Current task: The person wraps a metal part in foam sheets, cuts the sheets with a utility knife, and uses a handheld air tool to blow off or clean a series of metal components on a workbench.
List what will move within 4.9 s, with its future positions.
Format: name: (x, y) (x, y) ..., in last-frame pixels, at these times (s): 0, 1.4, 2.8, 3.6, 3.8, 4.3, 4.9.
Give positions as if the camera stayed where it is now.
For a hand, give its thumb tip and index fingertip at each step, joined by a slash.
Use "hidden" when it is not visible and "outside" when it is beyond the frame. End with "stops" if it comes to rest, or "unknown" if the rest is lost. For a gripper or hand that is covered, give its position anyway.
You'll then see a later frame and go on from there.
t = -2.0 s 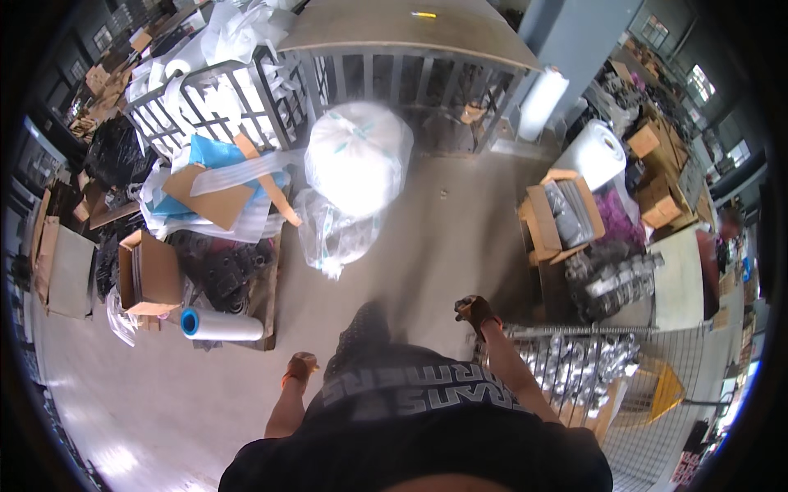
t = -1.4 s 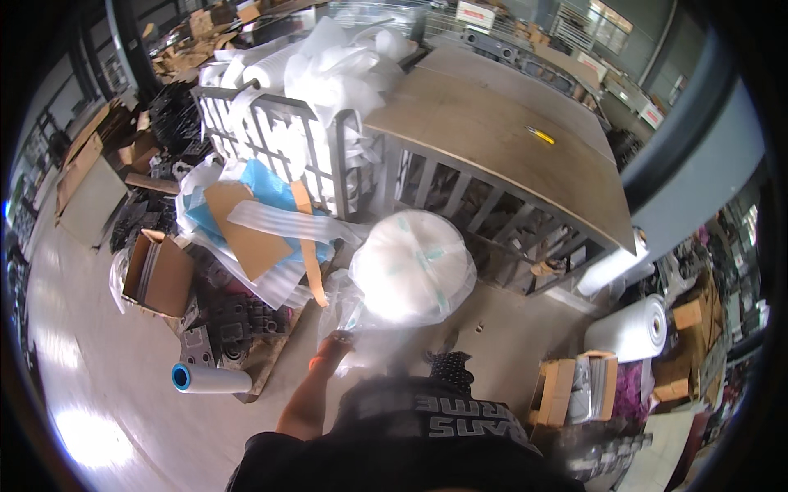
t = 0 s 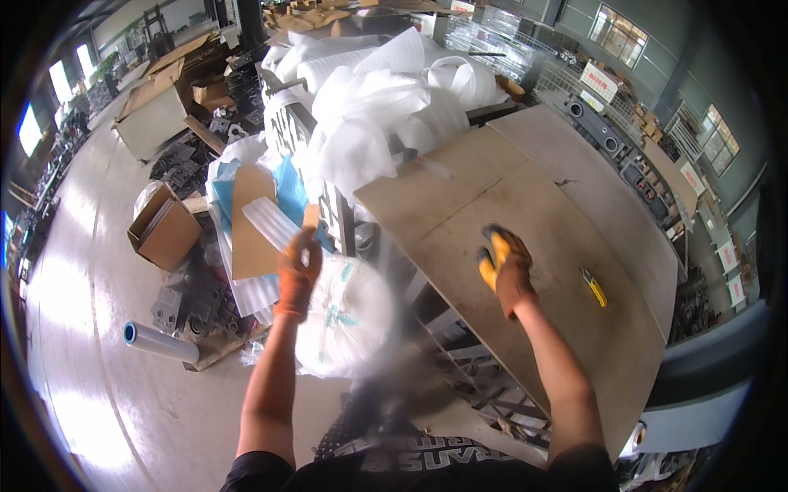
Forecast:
long white foam sheet: (392, 59) (392, 59) (392, 59) (392, 59) (403, 49) (422, 38) (487, 135)
left hand: (317, 246)/(315, 234) (397, 109)/(395, 111) (369, 99)/(370, 101) (374, 71)/(363, 70) (369, 78)/(352, 71) (415, 23)/(410, 20) (522, 240)/(534, 229)
right hand: (485, 251)/(494, 233) (450, 222)/(454, 198) (448, 223)/(457, 215) (447, 223)/(453, 201) (447, 224)/(455, 203) (444, 226)/(451, 203) (538, 262)/(533, 250)

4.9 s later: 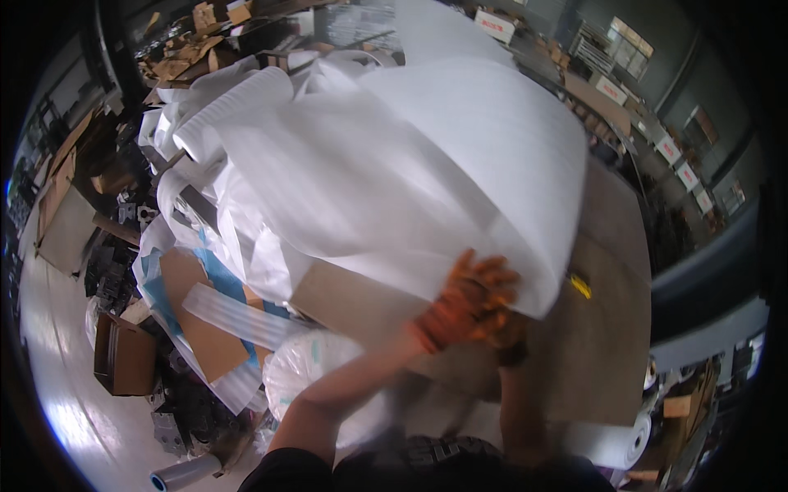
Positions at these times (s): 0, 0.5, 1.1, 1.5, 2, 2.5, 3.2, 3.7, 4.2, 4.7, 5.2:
long white foam sheet: (419, 172) (500, 265) (474, 273) (498, 215) (551, 231) (497, 288) (496, 295) (463, 276) (562, 260) (496, 256) (491, 262)
left hand: (504, 317)/(516, 300) (577, 408)/(590, 399) (457, 416)/(457, 411) (432, 296)/(437, 279) (587, 393)/(612, 357) (498, 386)/(508, 378) (511, 379)/(515, 361) (454, 387)/(474, 336) (503, 218)/(481, 207) (469, 359)/(485, 346) (520, 338)/(520, 310)
right hand: (516, 299)/(504, 281) (640, 338)/(640, 314) (614, 358)/(604, 341) (665, 243)/(655, 234) (688, 343)/(690, 323) (604, 371)/(627, 343) (592, 384)/(602, 356) (591, 382)/(591, 369) (732, 273)/(738, 268) (625, 413)/(630, 408) (625, 385)/(630, 372)

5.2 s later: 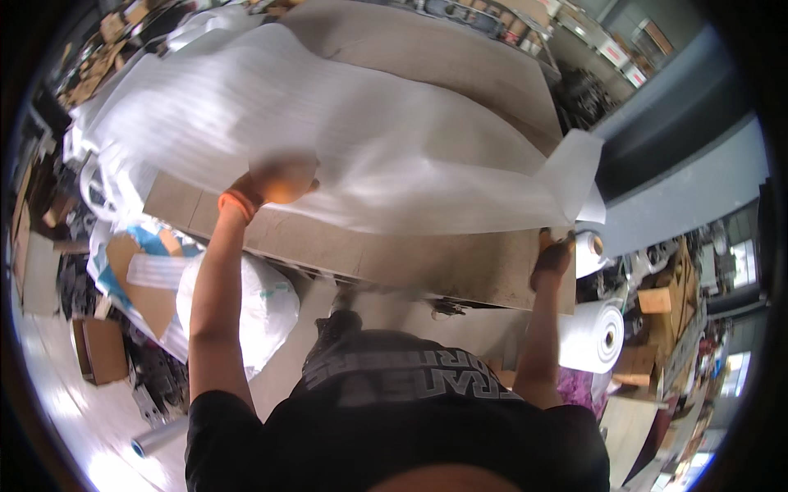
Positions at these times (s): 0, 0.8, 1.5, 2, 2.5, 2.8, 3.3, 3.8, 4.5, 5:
yellow utility knife: hidden (409, 108) (591, 301) (529, 265) (531, 220) (390, 154) (410, 150) (433, 161) (222, 290) (150, 281)
long white foam sheet: (357, 148) (338, 104) (348, 158) (381, 179) (342, 175) stops
large plastic-wrapped foam roll: (249, 314) (249, 314) (249, 314) (249, 314) (249, 314) (249, 314) (249, 314) (249, 314) (249, 314) (234, 304)
left hand: (316, 191)/(319, 165) (325, 103)/(325, 96) (434, 142)/(459, 125) (431, 211)/(443, 184) (313, 173)/(305, 143) (305, 122)/(310, 93) (241, 127)/(229, 99) (213, 352)/(209, 349) (238, 394)/(230, 398) (200, 315)/(195, 316)
right hand: (544, 257)/(549, 241) (411, 151)/(427, 135) (585, 318)/(577, 306) (507, 270)/(515, 273) (518, 234)/(529, 228) (405, 192)/(416, 179) (440, 185)/(443, 163) (452, 175)/(462, 161) (294, 260)/(291, 247) (299, 288)/(300, 290)

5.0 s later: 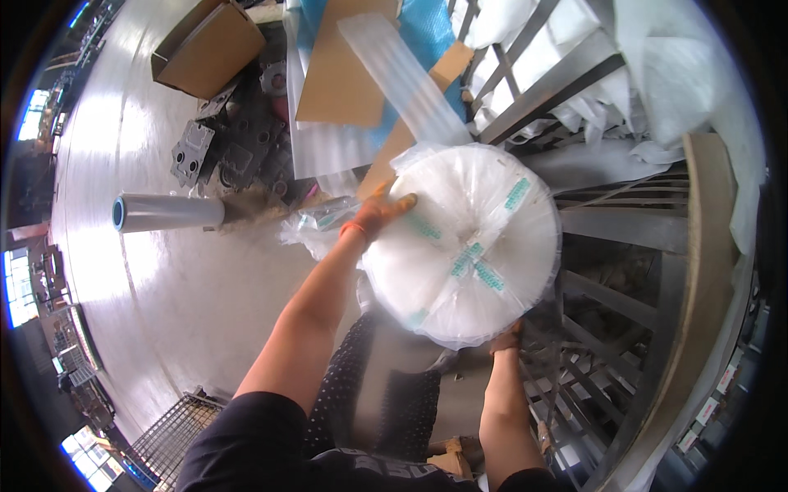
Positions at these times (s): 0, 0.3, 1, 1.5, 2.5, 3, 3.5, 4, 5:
yellow utility knife: (648, 306) (657, 222) outside (701, 71) hidden hidden hidden hidden hidden
large plastic-wrapped foam roll: (462, 244) (459, 272) outside outside (320, 17) stops
left hand: (413, 201)/(395, 180) (390, 241)/(377, 217) (154, 12)/outside outside outside outside unknown
right hand: (515, 304)/(506, 296) (526, 339)/(512, 327) outside (706, 100)/(681, 57) unknown

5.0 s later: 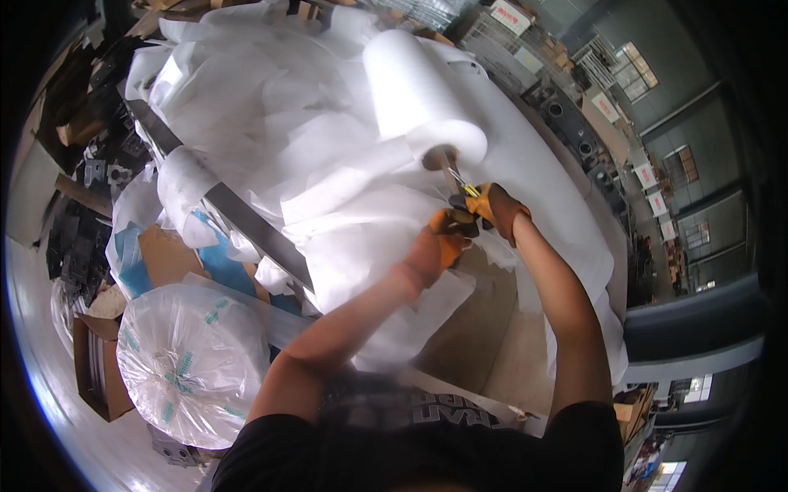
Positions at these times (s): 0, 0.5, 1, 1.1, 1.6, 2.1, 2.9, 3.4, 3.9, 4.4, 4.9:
yellow utility knife: (468, 188) (469, 175) (545, 332) (540, 367) (534, 370) outside hidden hidden hidden hidden hidden
small white foam roll: (421, 98) (429, 95) (454, 112) (446, 114) (396, 161) stops
long dark bar: (453, 182) (460, 180) (513, 252) (508, 267) (523, 307) (522, 455) (478, 459) (462, 448) (449, 451) (423, 459) (517, 467)
left hand: (458, 239)/(471, 231) (395, 177)/(382, 173) (393, 133)/(415, 150) (394, 136)/(421, 152) (470, 269)/(476, 265) (497, 380)/(517, 379) outside outside outside outside outside
right hand: (465, 204)/(468, 209) (463, 198)/(463, 204) (526, 353)/(530, 341) (525, 385)/(531, 370) (518, 382)/(523, 371) outside outside outside outside outside outside

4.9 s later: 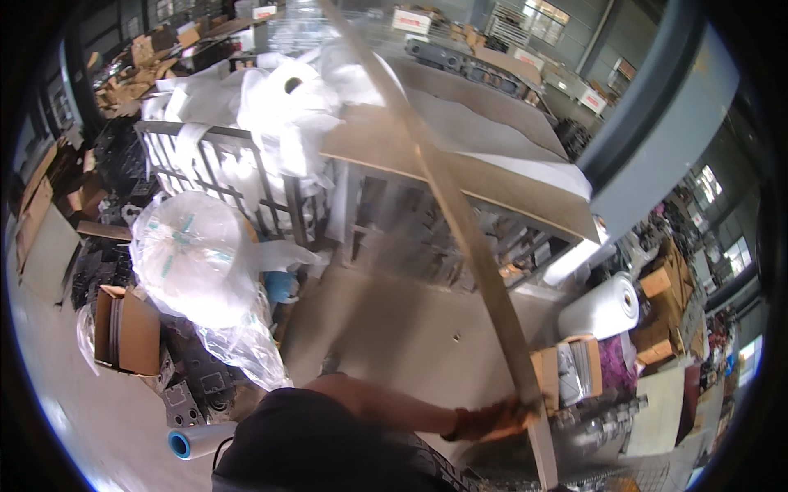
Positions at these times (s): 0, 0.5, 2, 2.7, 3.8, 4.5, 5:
yellow utility knife: hidden (296, 173) (311, 79) (392, 65) (500, 151) (547, 235) (552, 222)
long white foam sheet: (480, 138) (480, 138) (480, 138) (480, 138) (480, 138) (508, 161) (428, 234)
small white foam roll: (293, 84) (293, 84) (289, 94) (376, 52) (459, 74) stops
long dark bar: (458, 215) (278, 98) (274, 63) stops
left hand: (526, 429)/(540, 416) (272, 91)/(286, 97) (269, 104)/(277, 110) (335, 46)/(339, 45) (450, 152)/(469, 132) (498, 203)/(501, 205) (341, 241)/(343, 239)
right hand: outside (290, 188)/(289, 197) (321, 91)/(318, 87) (385, 69)/(388, 65) (504, 156)/(502, 151) (551, 239)/(549, 234) (549, 228)/(548, 227)

